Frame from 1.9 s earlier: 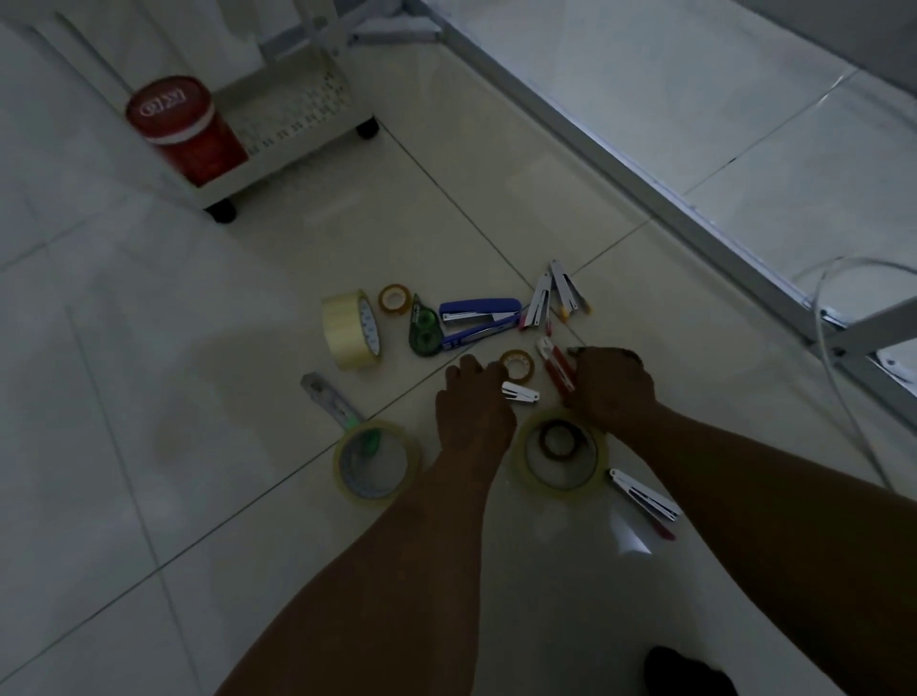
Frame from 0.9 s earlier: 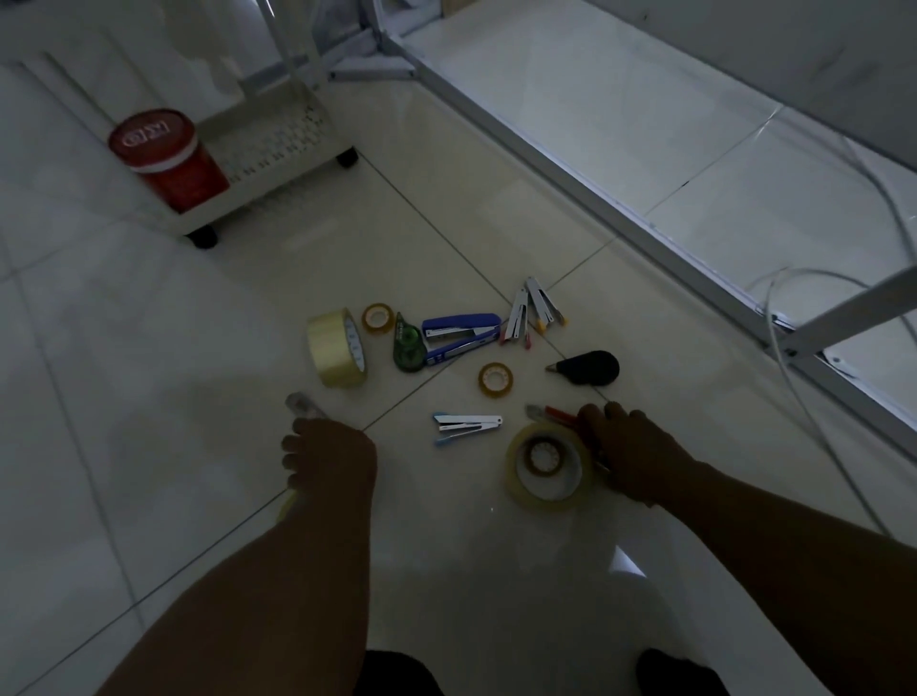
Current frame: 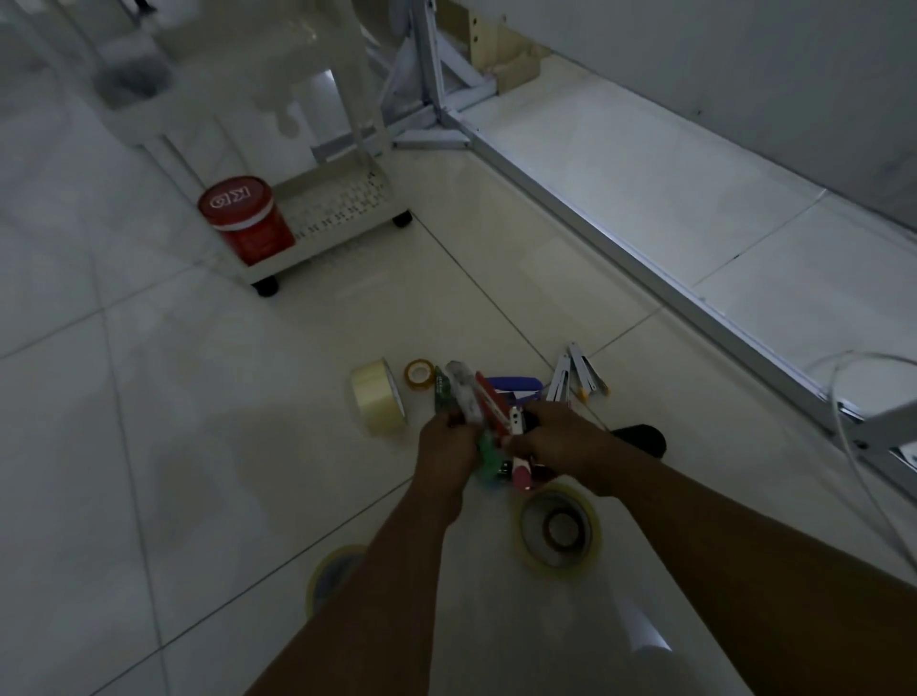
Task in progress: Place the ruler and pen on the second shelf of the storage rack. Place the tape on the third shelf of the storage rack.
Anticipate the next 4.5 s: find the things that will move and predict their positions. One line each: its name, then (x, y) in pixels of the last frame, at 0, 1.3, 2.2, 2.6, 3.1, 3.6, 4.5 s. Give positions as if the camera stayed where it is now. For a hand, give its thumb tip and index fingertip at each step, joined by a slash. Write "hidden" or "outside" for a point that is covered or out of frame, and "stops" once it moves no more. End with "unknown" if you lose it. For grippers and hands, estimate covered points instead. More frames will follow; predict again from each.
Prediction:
clear and green utility knife: (473, 413) (459, 419) outside outside outside outside outside
red utility knife: (493, 402) (486, 452) outside outside outside outside outside
small pink and chrome stapler: (520, 448) hidden hidden hidden hidden hidden (562, 431)
left hand: (482, 419)/(485, 412) (472, 407)/(486, 423) outside outside outside outside outside
right hand: (503, 440)/(498, 423) (492, 420)/(490, 432) outside outside outside outside outside

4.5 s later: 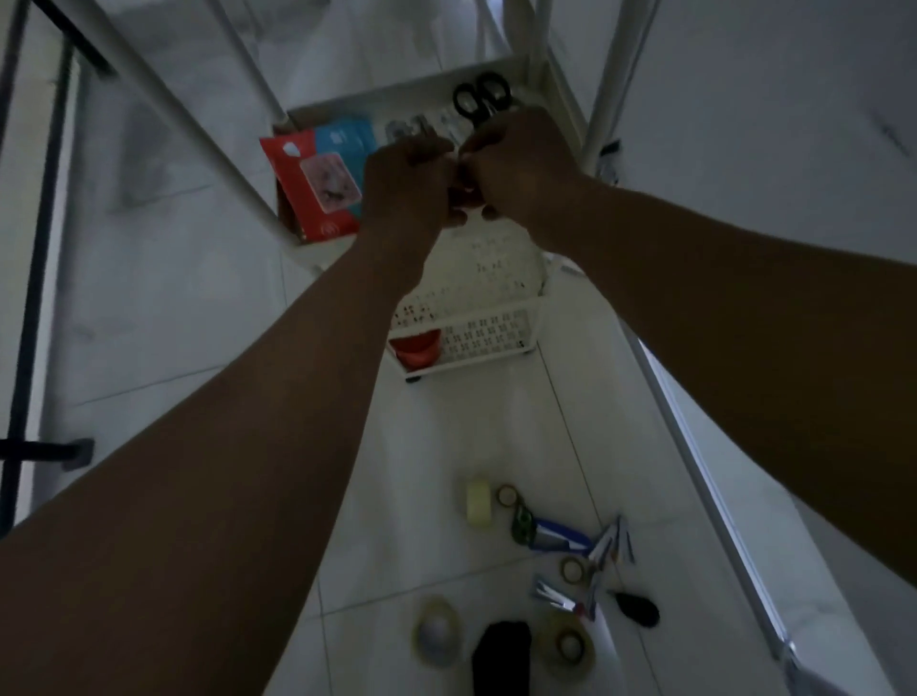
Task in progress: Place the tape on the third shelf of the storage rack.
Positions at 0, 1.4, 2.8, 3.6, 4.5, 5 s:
large yellowish packing tape roll: (479, 502) (477, 493) (464, 462) (437, 269) (444, 252) (454, 270)
large clear packing tape roll: (565, 644) (580, 647) (506, 495) (483, 294) (489, 245) (493, 264)
left hand: (444, 167)/(453, 156) (501, 510)/(469, 500) (486, 494)/(449, 452) (466, 293)/(406, 264) (458, 276)/(408, 247) (454, 290)/(445, 270)
right hand: (477, 159)/(465, 170) (540, 596)/(544, 590) (496, 519)/(511, 461) (482, 323)/(489, 263) (510, 245)/(507, 220) (486, 281)/(487, 266)

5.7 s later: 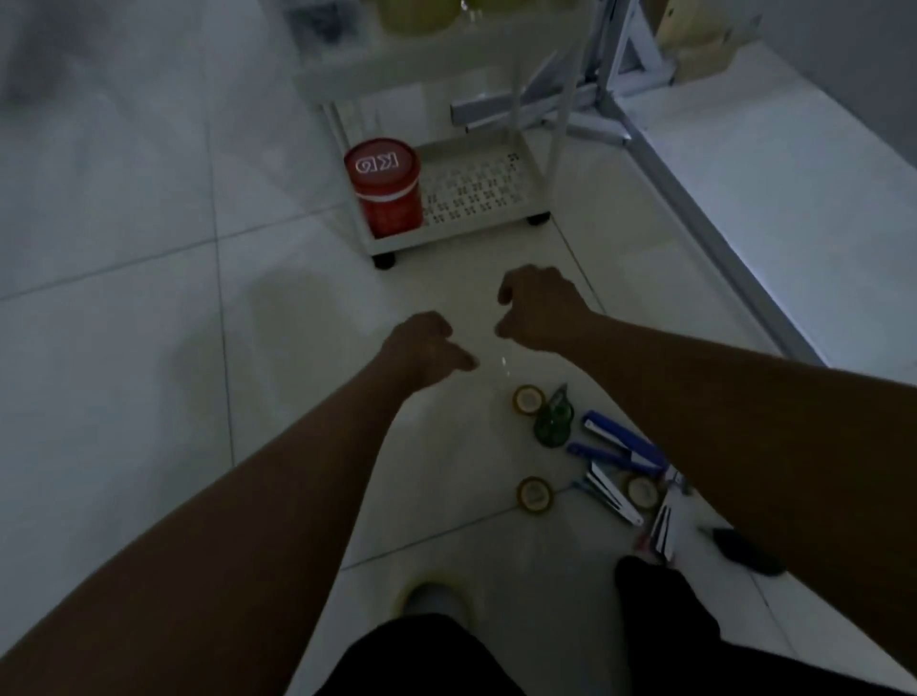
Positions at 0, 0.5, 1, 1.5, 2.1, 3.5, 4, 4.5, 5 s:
large clear packing tape roll: (436, 601) (436, 601) (436, 573) (467, 532) (481, 523) (544, 523) (542, 513) (509, 359) (470, 24)
small orange tape roll: (529, 399) (529, 399) (529, 399) (513, 435) (523, 449) hidden (569, 461) (520, 299) outside
small orange tape roll: (534, 495) (534, 495) (534, 495) (534, 495) hidden (615, 507) (600, 434) (580, 334) outside
left hand: (481, 357)/(447, 326) (455, 601)/(471, 543) (430, 526)/(433, 506) (449, 498)/(457, 481) (470, 486)/(479, 475) (565, 485)/(617, 437) (564, 476)/(575, 449) (522, 331)/(522, 303) outside
right hand: (501, 320)/(509, 300) (517, 427)/(512, 407) (528, 488)/(512, 442) (524, 484)/(513, 450) (529, 493)/(532, 480) (597, 500)/(592, 466) (605, 486)/(594, 467) (576, 326)/(562, 311) outside

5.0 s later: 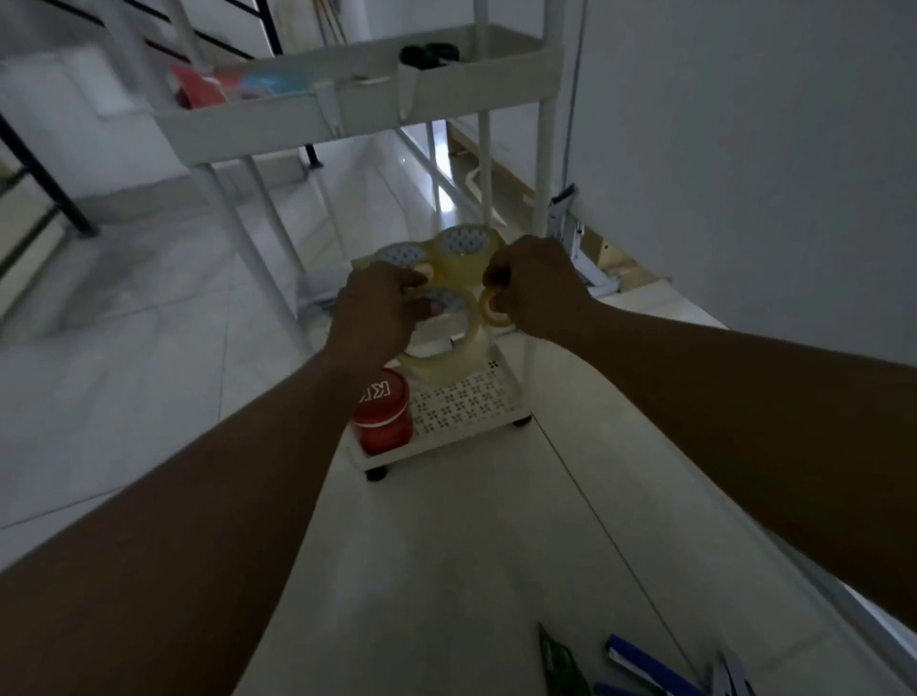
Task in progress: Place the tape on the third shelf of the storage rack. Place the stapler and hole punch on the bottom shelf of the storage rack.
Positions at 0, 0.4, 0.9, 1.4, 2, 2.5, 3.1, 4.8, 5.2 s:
large clear packing tape roll: (443, 334) (428, 263) (439, 270) (427, 275) (435, 243) (426, 239) (423, 242) hidden hidden
small orange tape roll: (421, 273) (384, 229) (397, 237) (382, 205) (406, 213) (476, 295) stops
small orange tape roll: (494, 306) (476, 273) (492, 291) stops
green correction tape dispenser: (562, 666) (562, 666) (562, 666) (562, 666) (562, 666) (562, 666) (562, 666) (574, 661) (587, 666)
left hand: (445, 300)/(423, 273) (418, 247)/(380, 245) (414, 260)/(394, 256) (392, 200)/(374, 221) (394, 218)/(399, 206) (466, 275)/(467, 268) (449, 256)/(447, 241) (606, 682)/(572, 649) unknown
right hand: (499, 290)/(489, 275) (484, 248)/(483, 240) (484, 239)/(484, 244) (448, 260)/(454, 261) (474, 206)/(484, 199) (461, 201)/(477, 193) (481, 255)/(482, 246) outside outside

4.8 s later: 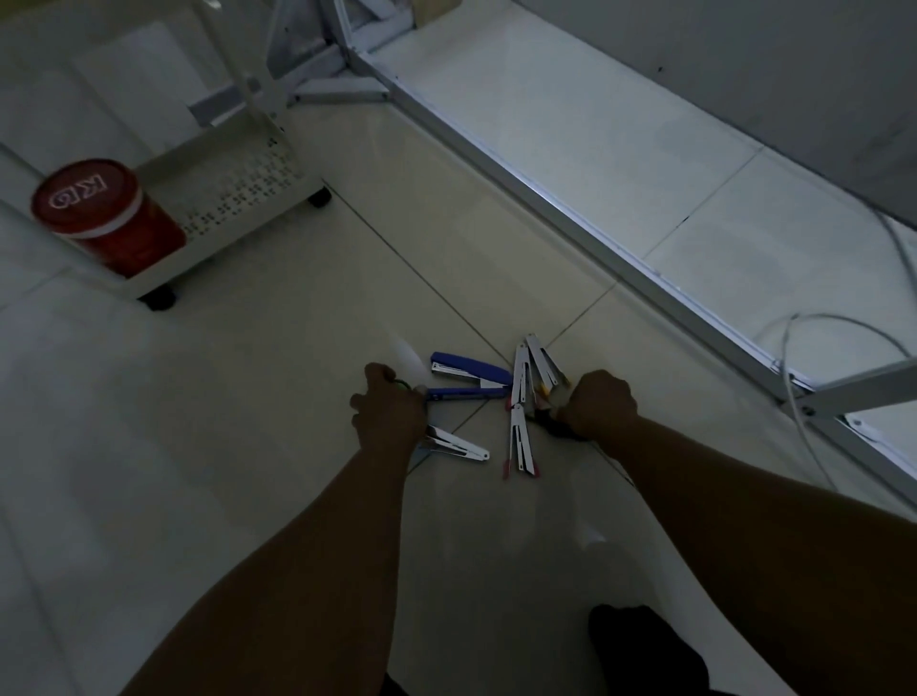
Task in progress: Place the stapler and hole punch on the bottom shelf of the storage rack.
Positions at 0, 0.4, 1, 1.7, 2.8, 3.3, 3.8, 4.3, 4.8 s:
green correction tape dispenser: (401, 387) (414, 387) (433, 387) (428, 335) (380, 363) (317, 374) (274, 334) (213, 284) (169, 188)
black correction tape dispenser: (559, 422) (559, 380) (496, 362) (504, 372) (472, 376) (447, 363) (414, 326) (335, 253) (263, 165)
large blue stapler: (470, 377) (470, 377) (470, 377) (461, 344) (417, 359) (365, 357) (333, 323) (267, 264) (210, 160)
small light-blue and chrome stapler: (456, 446) (456, 446) (456, 446) (456, 446) (427, 446) (385, 429) (360, 349) (361, 340) (361, 340)
small red and chrome stapler: (520, 376) (520, 376) (520, 361) (520, 343) (484, 343) (432, 355) (384, 317) (302, 243) hidden
small orange and chrome stapler: (545, 366) (545, 366) (537, 354) (528, 341) hidden hidden (411, 286) (321, 209) hidden
right hand: (538, 415)/(584, 404) (545, 369)/(555, 368) (491, 359)/(516, 343) (498, 421)/(500, 360) (479, 385)/(474, 361) (431, 394)/(439, 358) (386, 324)/(384, 307) (298, 245)/(296, 229) (218, 155)/(216, 145)

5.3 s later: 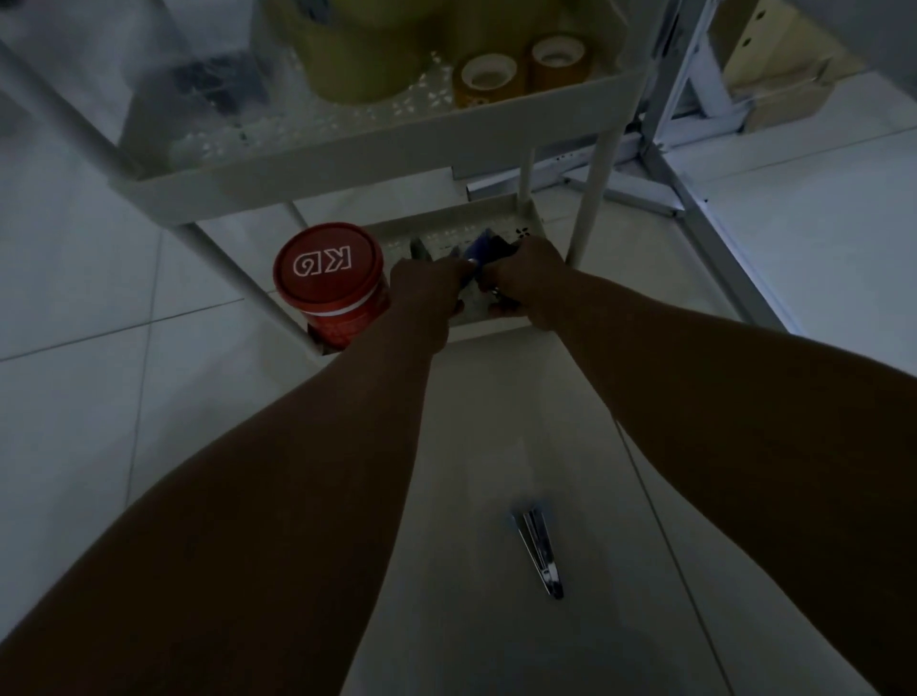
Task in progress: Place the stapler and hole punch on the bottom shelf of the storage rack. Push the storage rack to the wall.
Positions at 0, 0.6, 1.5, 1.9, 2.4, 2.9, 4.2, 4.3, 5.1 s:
green correction tape dispenser: (421, 254) (468, 284) (439, 320) stops
large blue stapler: (477, 254) (436, 263) stops
small light-blue and chrome stapler: (537, 548) (537, 548) (552, 560) (546, 611) (478, 447) (472, 283) (468, 244) stops
small pink and chrome stapler: outside outside outside outside (503, 495) (489, 328) (493, 288) stops
left hand: (473, 261)/(450, 269) (463, 313)/(477, 300) (566, 625)/(545, 558) (562, 675)/(533, 577) (490, 491)/(484, 459) (478, 316)/(477, 300) (339, 260)/(350, 273) (263, 223)/(287, 225) unknown
right hand: (477, 282)/(487, 265) (520, 289)/(511, 305) outside outside (495, 454)/(523, 408) (477, 296)/(489, 298) (566, 227)/(560, 245) (597, 171)/(582, 195) unknown

